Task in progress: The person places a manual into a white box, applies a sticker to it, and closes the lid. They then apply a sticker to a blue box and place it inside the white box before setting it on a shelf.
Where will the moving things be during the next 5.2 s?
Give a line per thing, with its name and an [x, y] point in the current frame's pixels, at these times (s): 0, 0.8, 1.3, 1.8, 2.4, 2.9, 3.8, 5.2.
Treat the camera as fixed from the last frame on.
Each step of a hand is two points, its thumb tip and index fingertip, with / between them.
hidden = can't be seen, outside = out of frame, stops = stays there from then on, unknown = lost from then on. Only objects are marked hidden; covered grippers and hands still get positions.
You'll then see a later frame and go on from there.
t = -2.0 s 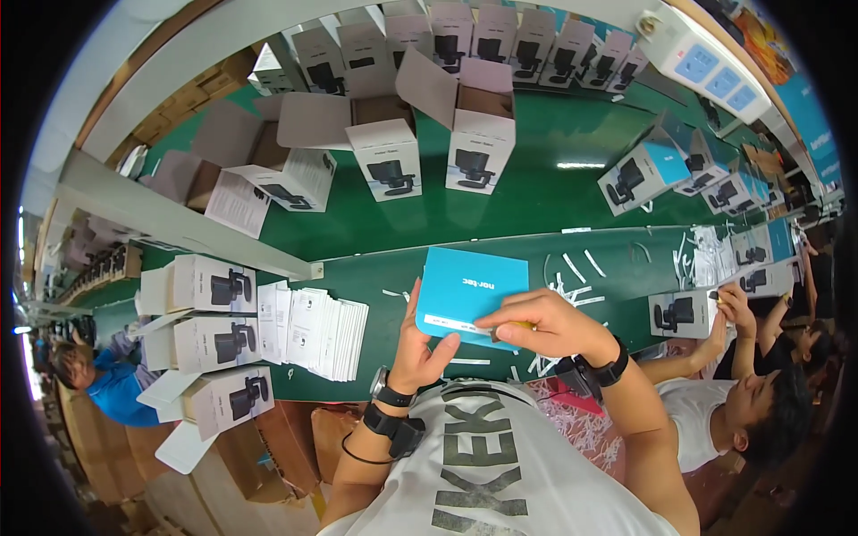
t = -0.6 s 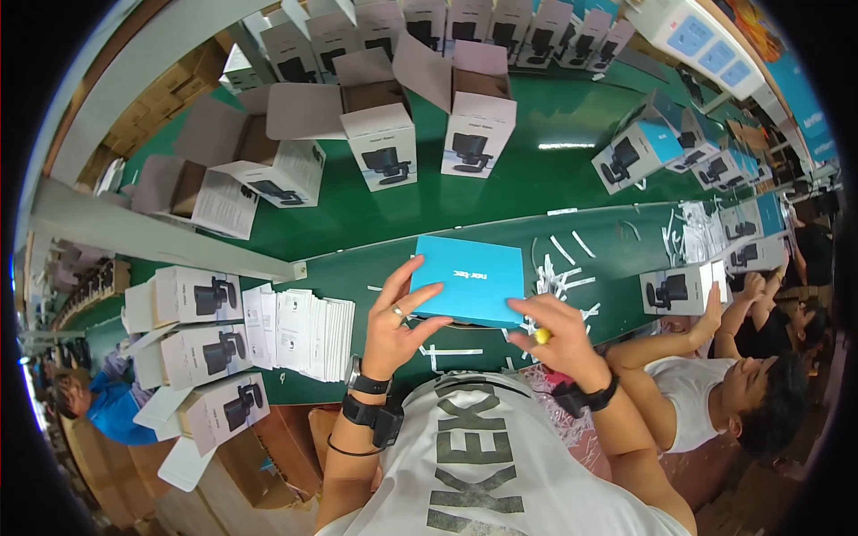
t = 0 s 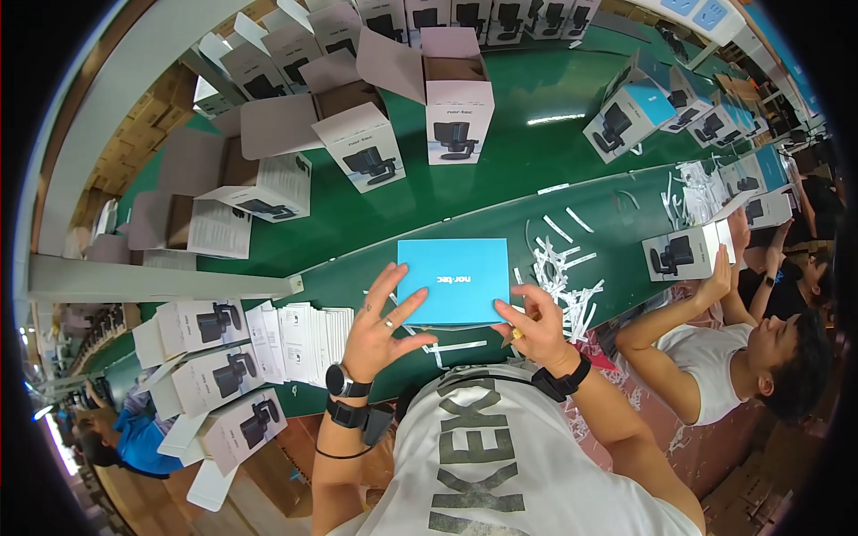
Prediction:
white product box with blue lid: [453, 283] [439, 286] [433, 288] [433, 289] [431, 291] [428, 289] [423, 291] [414, 299]
yellow utility knife: [517, 331] [497, 343] [514, 335] hidden hidden hidden hidden [425, 349]
left hand: [432, 337]/[428, 293] [410, 338]/[395, 271] [417, 343]/[372, 283] [420, 337]/[375, 274] [419, 332]/[376, 276] [421, 334]/[376, 276] [417, 335]/[371, 278] [413, 336]/[365, 290]
right hand: [498, 326]/[497, 303] [486, 329]/[473, 313] [494, 339]/[493, 318] [436, 344]/[421, 336] [434, 352]/[420, 341] [421, 337]/[409, 332] [418, 346]/[411, 341] [429, 349]/[417, 342]

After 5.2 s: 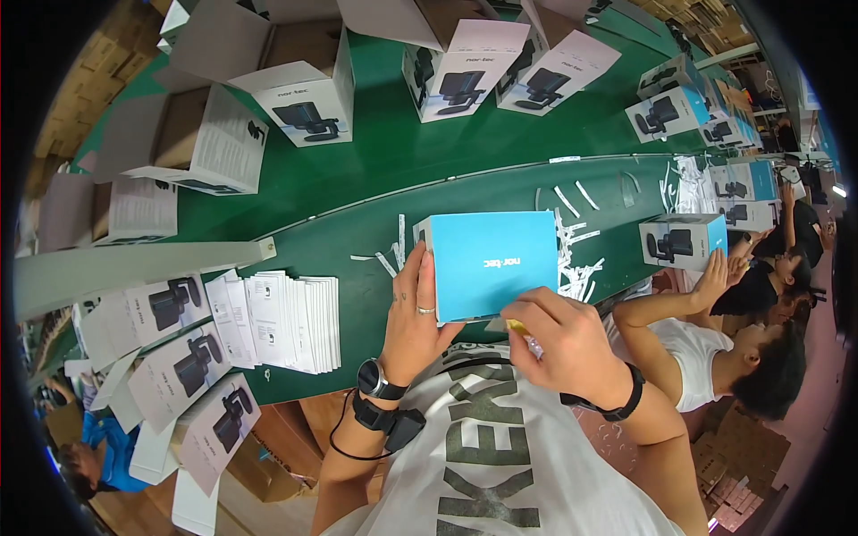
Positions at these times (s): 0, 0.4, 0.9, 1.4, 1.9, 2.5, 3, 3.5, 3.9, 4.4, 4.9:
white product box with blue lid: [492, 265] [487, 268] [484, 269] [481, 268] [473, 266] [477, 264] [479, 249] [454, 248] [436, 270] [437, 272] [464, 270]
yellow utility knife: [517, 327] hidden hidden hidden [569, 273] [569, 278] [587, 244] [548, 297] [501, 317] [504, 320] [525, 321]
left hand: [465, 312]/[427, 252] [461, 313]/[423, 254] [459, 314]/[421, 258] [458, 314]/[422, 257] [442, 338]/[412, 272] [465, 317]/[420, 238] [414, 323]/[431, 302] [404, 338]/[395, 287] [414, 315]/[396, 303] [412, 305]/[398, 320] [366, 343]/[360, 342]
right hand: [517, 327]/[511, 318] [516, 336]/[492, 326] [493, 332]/[478, 324] [502, 331]/[484, 322] [552, 295]/[546, 291] [545, 279]/[544, 266] [574, 243]/[582, 213] [515, 306]/[532, 247] [475, 321]/[484, 280] [476, 320]/[482, 290] [500, 318]/[504, 300]

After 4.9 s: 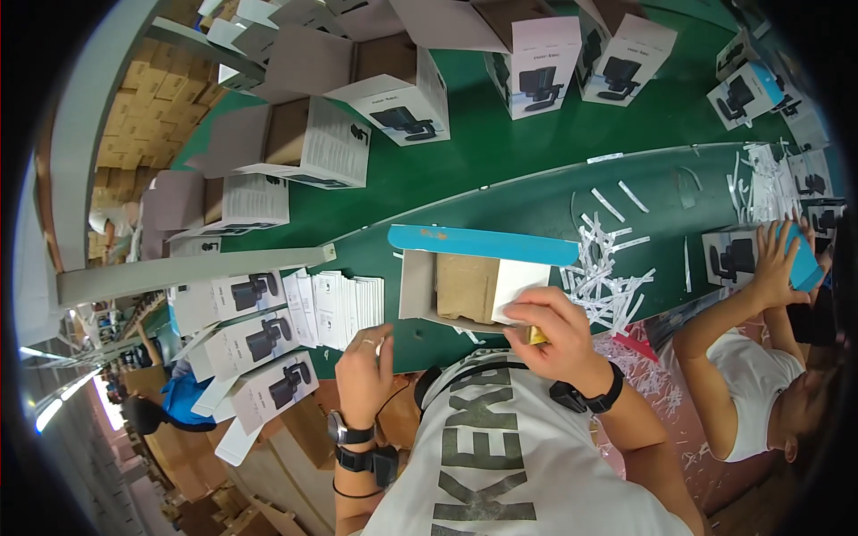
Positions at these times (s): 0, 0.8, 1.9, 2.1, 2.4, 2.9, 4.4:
white product box with blue lid: [476, 279] [472, 276] [452, 279] [450, 279] [449, 288] [422, 289] [409, 302]
yellow utility knife: [535, 335] [511, 357] [424, 333] [430, 326] [626, 318] hidden [392, 332]
left hand: [395, 339]/[391, 337] [429, 332]/[407, 293] [453, 340]/[453, 313] [453, 341]/[452, 315] [446, 340]/[445, 315] [429, 332]/[429, 311] [414, 355]/[420, 324]
right hand: [513, 329]/[511, 312] [513, 362]/[493, 324] [431, 332]/[408, 320] [449, 319]/[428, 310] [591, 310]/[593, 285] [471, 354]/[469, 325] [397, 337]/[385, 336]

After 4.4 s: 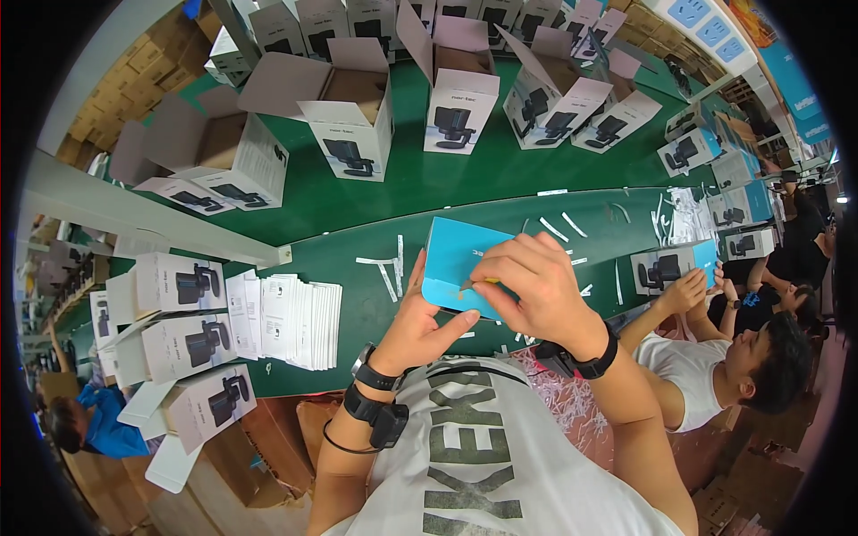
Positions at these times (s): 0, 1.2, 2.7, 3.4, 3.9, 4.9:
white product box with blue lid: [472, 268] [459, 270] [417, 284] [414, 292] [409, 272] [405, 274]
yellow utility knife: [484, 281] [468, 289] [543, 114] [588, 250] [464, 336] [441, 341]
white product box with blue lid: [554, 105] [554, 105] [551, 97] [541, 191] [524, 201] [524, 201]
left hand: [473, 321]/[479, 290] [456, 326]/[463, 292] [383, 314]/[393, 293] [368, 325]/[380, 298] [367, 322]/[373, 294] [401, 332]/[420, 277]
right hand: [482, 290]/[482, 283] [465, 296]/[464, 287] [529, 119]/[535, 101] [584, 246]/[574, 228] [439, 326]/[449, 299] [427, 332]/[424, 311]

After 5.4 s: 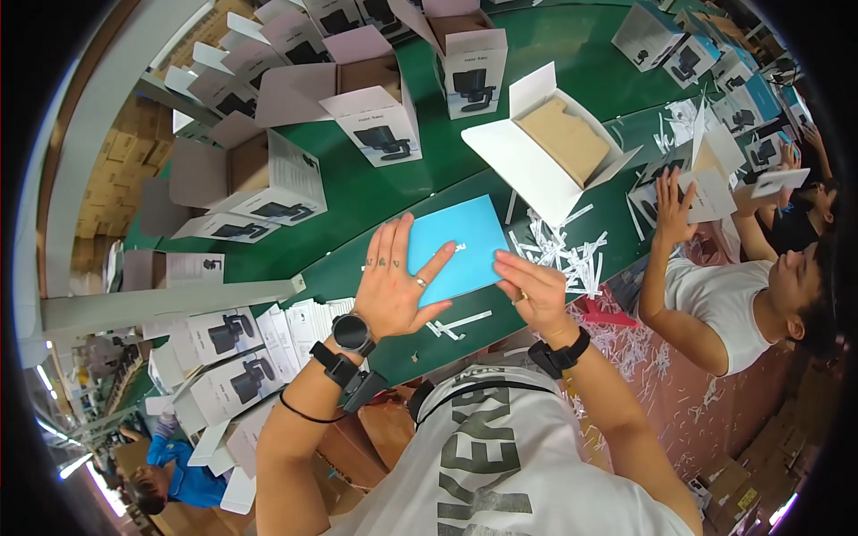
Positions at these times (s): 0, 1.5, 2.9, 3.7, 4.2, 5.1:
white product box with blue lid: [453, 251] [531, 112] [556, 90] stops
white product box with blue lid: [559, 147] [625, 203] [598, 164] stops
white product box with blue lid: [472, 67] [472, 67] [525, 192] [528, 210] stops
white product box with blue lid: [377, 113] [377, 113] [377, 113] [374, 143] [415, 281] [399, 300]
left hand: [448, 305]/[457, 245] [535, 142]/[538, 80] [488, 283]/[483, 266] [314, 208]/[338, 194] [282, 367]/[259, 358] [260, 373]/[265, 375]
right hand: [499, 284]/[498, 268] [634, 295]/[640, 289] [605, 226]/[610, 210] [498, 330]/[502, 312] [434, 303]/[442, 268] [428, 306]/[438, 267]

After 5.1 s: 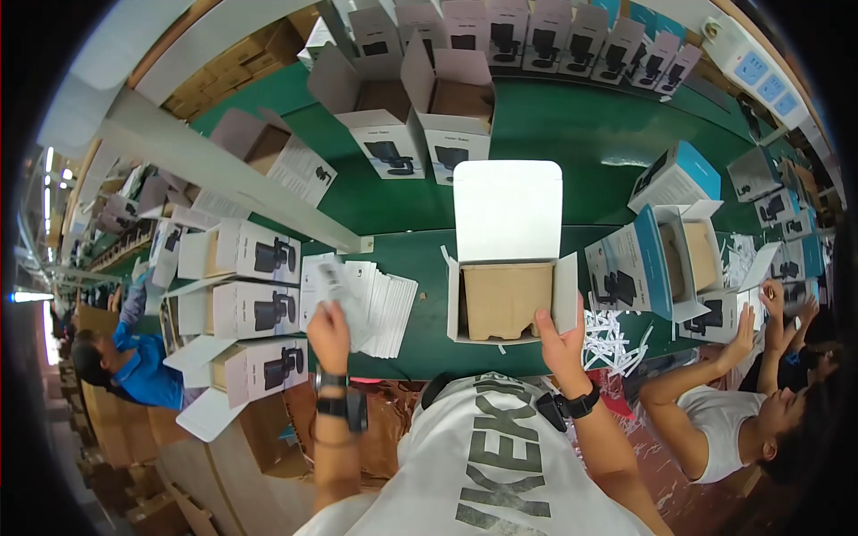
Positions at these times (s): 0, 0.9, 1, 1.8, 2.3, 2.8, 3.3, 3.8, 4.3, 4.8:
yellow utility knife: hidden [560, 312] [566, 311] [559, 310] [586, 279] [573, 299] [603, 329] [493, 270] [475, 278] [598, 308]
left hand: [332, 306]/[334, 310] [518, 339]/[513, 274] [518, 346]/[535, 287] [527, 338]/[529, 298] [521, 345]/[522, 327] [518, 348]/[535, 312] [510, 353]/[529, 321] [516, 371]/[515, 351] [501, 359]/[518, 338] [504, 353]/[520, 319]
right hand: [542, 309]/[561, 282] [539, 310]/[551, 285] [547, 307]/[554, 287] [544, 308]/[550, 302] [575, 273]/[581, 267] [559, 302]/[564, 295] [597, 332]/[598, 320] [485, 273]/[483, 262] [464, 291]/[464, 281] [594, 285]/[598, 263]

